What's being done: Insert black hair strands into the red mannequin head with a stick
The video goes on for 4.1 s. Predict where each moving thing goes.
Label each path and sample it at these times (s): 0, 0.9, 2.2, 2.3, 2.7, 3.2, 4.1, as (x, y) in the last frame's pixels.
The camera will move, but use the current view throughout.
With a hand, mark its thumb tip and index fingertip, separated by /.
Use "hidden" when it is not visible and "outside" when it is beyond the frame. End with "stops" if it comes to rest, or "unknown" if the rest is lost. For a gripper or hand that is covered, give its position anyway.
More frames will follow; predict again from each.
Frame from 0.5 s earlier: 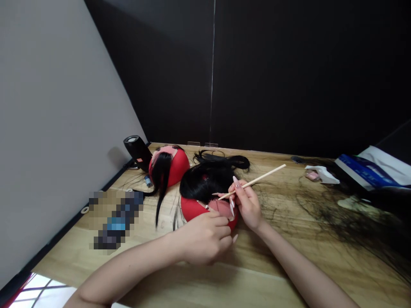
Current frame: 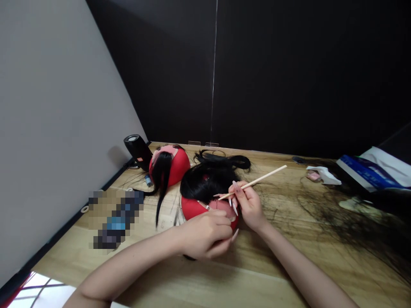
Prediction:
lock of black hair strands: (189, 258) (190, 257) hidden hidden hidden hidden (188, 274)
left hand: (234, 238)/(224, 247) (234, 237)/(222, 247) (236, 266)/(224, 270) (236, 265)/(222, 269) (236, 274)/(222, 279) (238, 269)/(218, 271) (238, 266)/(218, 268)

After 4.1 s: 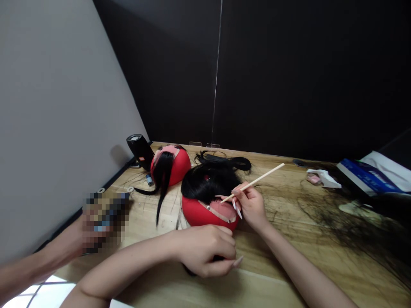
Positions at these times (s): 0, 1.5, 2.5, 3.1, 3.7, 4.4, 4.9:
wooden stick: (253, 183) (290, 163) (325, 193) (231, 208) (239, 212) (232, 212) (235, 208)
lock of black hair strands: (189, 271) hidden (202, 277) hidden hidden hidden hidden
left hand: (238, 265)/(218, 266) (243, 263)/(230, 260) (236, 263)/(220, 277) (232, 285)/(216, 293) (232, 284)/(214, 290) (233, 281)/(214, 282) (234, 280)/(216, 280)
right hand: (233, 188)/(235, 194) (282, 156)/(277, 164) (285, 170)/(277, 169) (220, 211)/(222, 200) (224, 212)/(224, 205) (218, 200)/(215, 201) (221, 193)/(220, 199)

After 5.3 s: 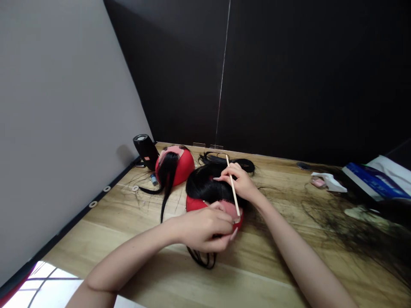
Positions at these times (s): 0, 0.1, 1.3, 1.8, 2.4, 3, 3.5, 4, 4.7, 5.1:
wooden stick: (232, 185) (231, 181) (322, 176) (270, 203) (275, 207) stops
lock of black hair strands: (202, 259) (200, 254) (197, 253) (198, 250) (199, 248) stops
left hand: (231, 236)/(220, 243) (225, 225)/(220, 233) (221, 212)/(211, 222) (223, 205)/(211, 217) (223, 207)/(214, 219) stops
right hand: (218, 175)/(222, 180) (217, 172)/(221, 177) (307, 154)/(282, 160) (238, 201)/(234, 213) (239, 206)/(235, 213) stops

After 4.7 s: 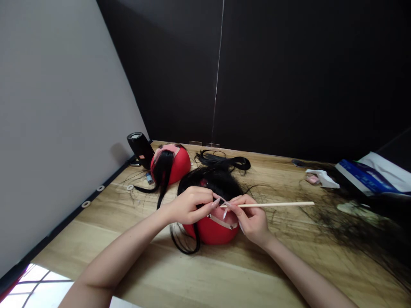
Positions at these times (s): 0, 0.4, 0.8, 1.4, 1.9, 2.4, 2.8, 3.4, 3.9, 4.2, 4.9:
wooden stick: (267, 204) (267, 204) (265, 202) (255, 189) stops
lock of black hair strands: (194, 246) (194, 246) (194, 246) (194, 246) (195, 254) (195, 253) (195, 254) (196, 255) (196, 256) (196, 261) (197, 270)
left hand: (217, 205)/(209, 216) (217, 205)/(208, 216) (217, 205)/(208, 215) (216, 205)/(208, 216) (220, 213)/(217, 217) (219, 213)/(218, 212) (219, 218)/(217, 218) (217, 219)/(215, 220) (219, 213)/(219, 213) (219, 223)/(215, 222) (239, 243)/(231, 248)
right hand: (231, 204)/(229, 211) (231, 204)/(229, 211) (232, 202)/(229, 211) (234, 193)/(229, 202) (234, 191)/(231, 204) (235, 191)/(231, 203) (235, 191)/(232, 204) (235, 190)/(232, 202) (235, 191)/(233, 203) (235, 190)/(232, 202) (235, 191)/(230, 200)

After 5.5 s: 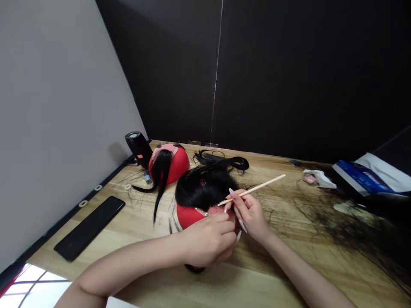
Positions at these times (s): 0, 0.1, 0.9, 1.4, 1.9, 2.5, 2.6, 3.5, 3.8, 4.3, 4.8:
wooden stick: (252, 190) (252, 190) (251, 191) (251, 191) (249, 188) (253, 192) (253, 192) (253, 189) (256, 190) (261, 196) (259, 196)
left hand: (234, 243)/(228, 247) (234, 244)/(227, 247) (235, 245)/(226, 248) (237, 254)/(225, 255) (236, 251)/(227, 254) (237, 256)/(225, 257) stops
right hand: (232, 193)/(227, 199) (232, 193)/(227, 198) (232, 194)/(229, 202) (232, 196)/(229, 204) (231, 192)/(232, 205) (230, 197)/(227, 205) (231, 197)/(227, 205) (229, 195)/(233, 205) (229, 196)/(233, 206) (230, 202)/(228, 209) (234, 201)/(231, 207)

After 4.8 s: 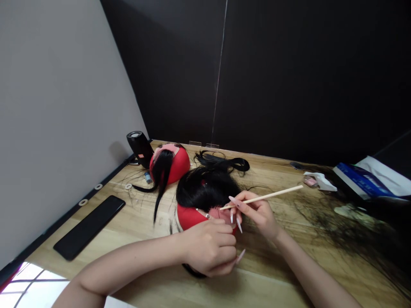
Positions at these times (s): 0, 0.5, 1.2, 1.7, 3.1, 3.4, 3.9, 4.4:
wooden stick: (261, 198) (262, 200) (255, 192) (253, 193) (257, 195) (259, 198) (261, 239) (325, 207)
lock of black hair strands: (194, 273) (194, 272) hidden hidden hidden hidden hidden (200, 225)
left hand: (239, 258)/(225, 259) (240, 256)/(224, 258) (241, 258)/(224, 267) (242, 262)/(226, 265) (241, 263)/(225, 266) (245, 272)/(227, 275) (233, 259)/(226, 269) (215, 181)/(205, 202)
right hand: (235, 202)/(232, 208) (237, 204)/(233, 210) (232, 199)/(228, 203) (234, 198)/(230, 204) (247, 195)/(240, 201) (244, 196)/(238, 204) (227, 223)/(220, 222) (279, 170)/(261, 174)

